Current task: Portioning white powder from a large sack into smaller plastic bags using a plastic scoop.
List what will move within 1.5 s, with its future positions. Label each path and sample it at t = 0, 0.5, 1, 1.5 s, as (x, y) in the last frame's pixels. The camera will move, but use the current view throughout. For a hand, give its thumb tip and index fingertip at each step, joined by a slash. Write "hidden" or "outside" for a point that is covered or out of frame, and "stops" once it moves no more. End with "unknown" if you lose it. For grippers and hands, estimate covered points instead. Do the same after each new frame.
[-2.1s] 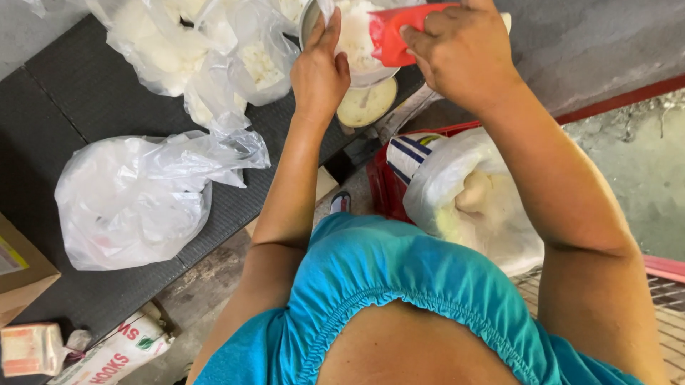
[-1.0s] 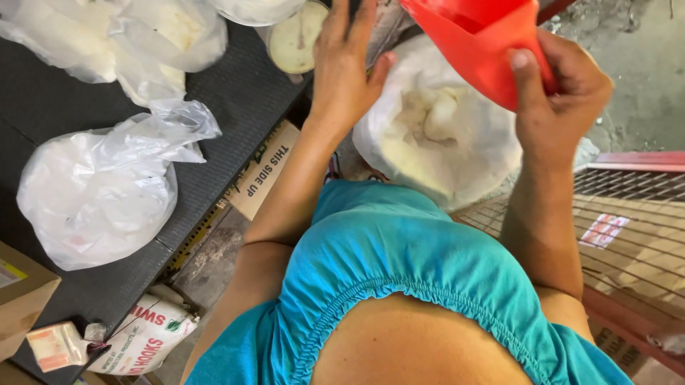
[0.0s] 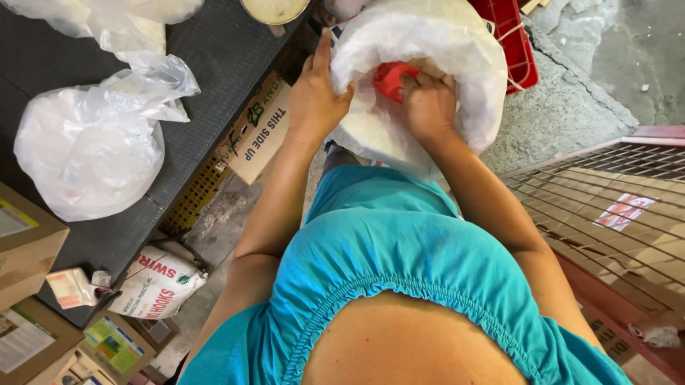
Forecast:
red plastic scoop: (396, 80) (405, 80) (416, 79) (430, 78)
large white sack of powder: (417, 86) (447, 75) (461, 77) (419, 53)
left hand: (352, 84)/(323, 28) (382, 95)/(384, 41) (419, 108)/(431, 51) (373, 20)/outside
right hand: (403, 93)/(404, 82) (403, 69)/(406, 56) (423, 74)/(430, 54) (455, 115)/(465, 98)

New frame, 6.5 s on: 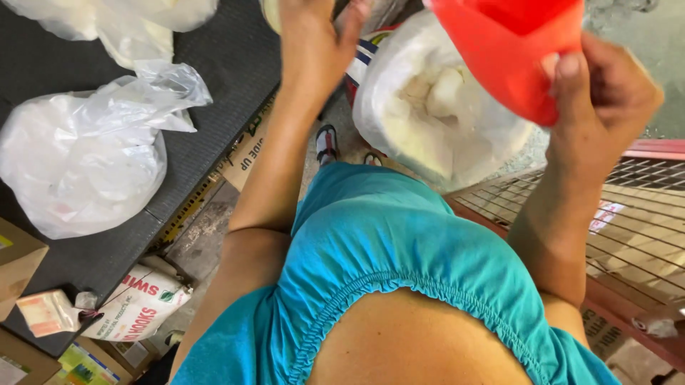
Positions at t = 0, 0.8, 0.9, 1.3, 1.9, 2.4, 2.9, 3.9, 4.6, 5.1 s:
red plastic scoop: (514, 45) (453, 73) (456, 72) (466, 85) (483, 107) (490, 113) (508, 105) outside outside outside
large white sack of powder: (444, 102) (485, 87) (503, 83) (542, 83) (538, 77) (503, 72) (493, 78) (438, 102) stops
left hand: (379, 22)/outside (389, 89)/(406, 28) (400, 86)/(425, 29) (457, 84)/(501, 35) (446, 82)/(477, 12) (424, 53)/outside (424, 61)/outside outside outside outside
right hand: (569, 54)/(564, 41) (453, 89)/(451, 73) (444, 87)/(443, 76) (446, 75)/(454, 51) (498, 121)/(503, 103) (516, 140)/(526, 123) (534, 137)/(547, 120) outside outside outside

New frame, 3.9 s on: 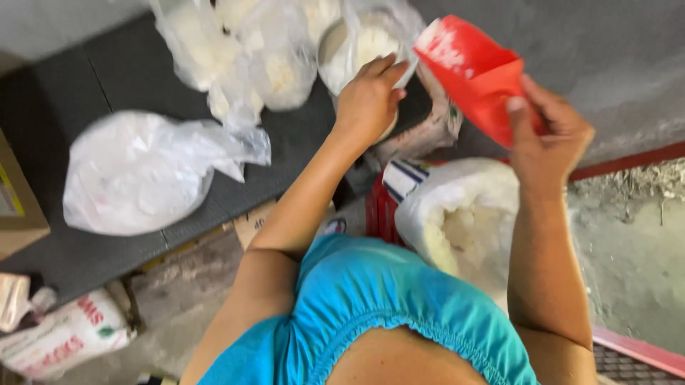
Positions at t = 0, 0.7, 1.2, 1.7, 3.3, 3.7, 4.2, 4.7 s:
red plastic scoop: (478, 77) (415, 59) (411, 55) (405, 65) (417, 72) (424, 94) (530, 204) (490, 251)
large white sack of powder: (466, 225) (466, 225) (466, 225) (466, 225) (466, 225) (466, 225) (466, 225) (483, 230)
left hand: (400, 95)/(406, 63) (368, 74)/(369, 52) (367, 74)/(369, 40) (367, 75)/(368, 46) (367, 66)/(355, 59) (373, 81)/(363, 64) (456, 179)/(466, 152) (430, 204)/(467, 185)
right hand: (519, 102)/(527, 80) (430, 72)/(428, 54) (432, 66)/(416, 57) (431, 75)/(418, 60) (444, 69)/(450, 77) (447, 100)/(455, 90) (549, 218)/(565, 208) (509, 275)/(518, 259)

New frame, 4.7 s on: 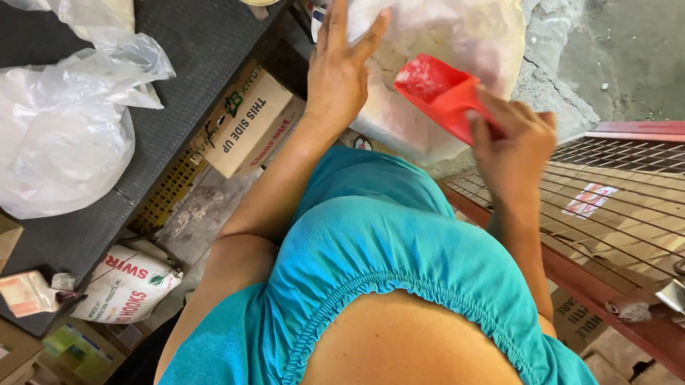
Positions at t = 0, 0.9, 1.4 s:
red plastic scoop: (444, 96) (400, 73) (429, 93)
large white sack of powder: (433, 70) (447, 78) (449, 73)
left hand: (357, 64)/(387, 14) (352, 82)/(400, 33) (372, 74)/(403, 12)
right hand: (474, 117)/(481, 92) (400, 93)/(394, 79) (453, 121)/(464, 99)

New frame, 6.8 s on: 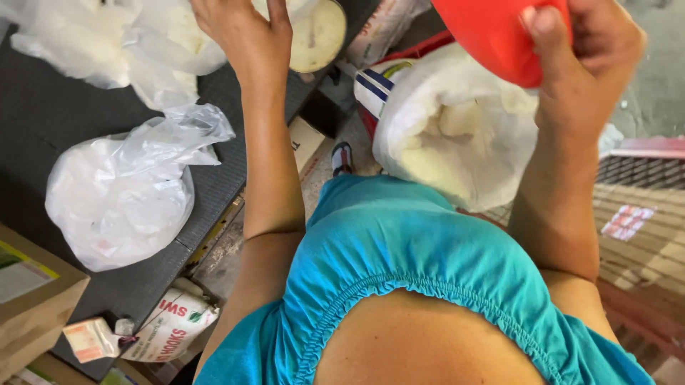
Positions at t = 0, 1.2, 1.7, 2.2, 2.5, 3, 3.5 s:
red plastic scoop: (501, 32) (430, 123) (420, 105) (412, 105) (421, 110) stops
large white sack of powder: (458, 126) (479, 100) (487, 97) (486, 103) (484, 105) stops
left hand: outside (426, 70)/(425, 49) (431, 71)/(430, 56) (432, 71)/(431, 58) (430, 72)/(430, 58) (430, 76)/(431, 63) (430, 76)/(430, 65)
right hand: (535, 18)/(536, 17) (439, 136)/(435, 118) (430, 129)/(423, 102) (421, 118)/(419, 94) (426, 127)/(439, 98) (426, 125)/(435, 119) (424, 112)/(433, 108)

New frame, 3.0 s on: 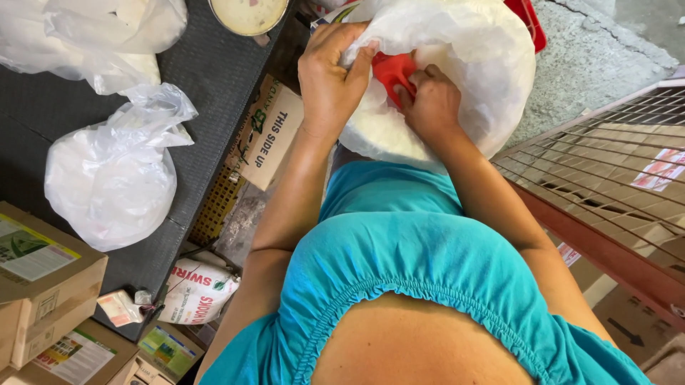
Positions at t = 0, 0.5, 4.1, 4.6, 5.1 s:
red plastic scoop: (394, 73) (390, 69) hidden outside (446, 64)
large white sack of powder: (437, 81) (440, 78) (389, 70) (389, 70) (416, 59)
left hand: (371, 44)/(369, 28) (373, 44)/(369, 31) outside outside (346, 36)/outside
right hand: (399, 90)/(409, 80) (396, 74)/(406, 67) unknown

